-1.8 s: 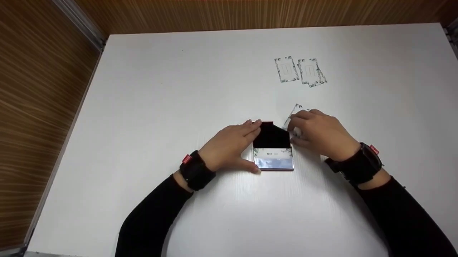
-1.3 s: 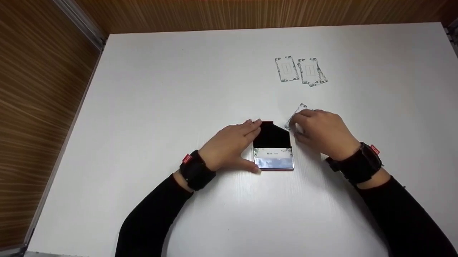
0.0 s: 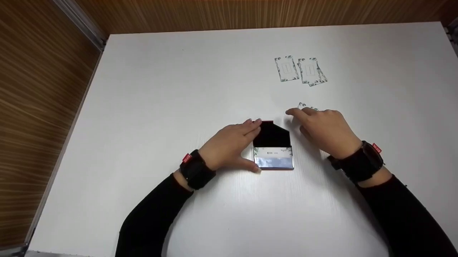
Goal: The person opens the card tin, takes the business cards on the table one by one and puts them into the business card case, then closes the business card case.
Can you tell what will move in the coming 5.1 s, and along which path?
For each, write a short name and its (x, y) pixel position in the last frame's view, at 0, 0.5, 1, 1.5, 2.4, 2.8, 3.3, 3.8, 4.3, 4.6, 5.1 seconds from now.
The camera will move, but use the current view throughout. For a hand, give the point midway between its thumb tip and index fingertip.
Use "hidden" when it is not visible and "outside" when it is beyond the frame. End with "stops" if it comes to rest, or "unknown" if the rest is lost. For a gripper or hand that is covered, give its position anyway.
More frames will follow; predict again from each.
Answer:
white floral business card: (306, 116) (304, 116) (302, 117) (301, 118) (299, 119) (297, 119) (294, 119) (291, 118) (290, 118) (291, 120) (294, 123)

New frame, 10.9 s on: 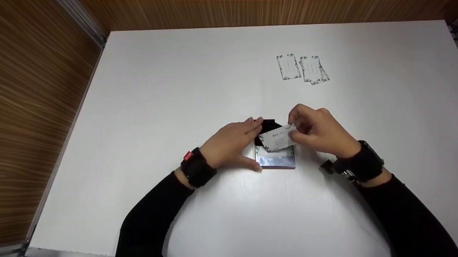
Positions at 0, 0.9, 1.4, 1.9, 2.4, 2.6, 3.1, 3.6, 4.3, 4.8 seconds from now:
white floral business card: hidden (275, 144) (274, 146) (274, 148) (275, 149) (275, 151) (275, 153) stops

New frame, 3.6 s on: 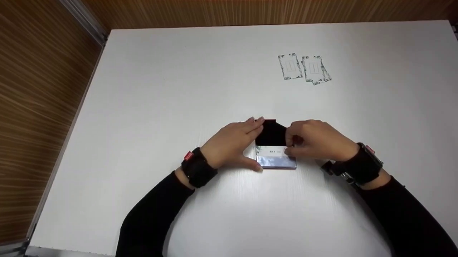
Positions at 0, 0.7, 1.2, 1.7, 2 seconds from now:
right hand: (293, 149) (293, 150) (290, 150) (293, 144) (301, 130)

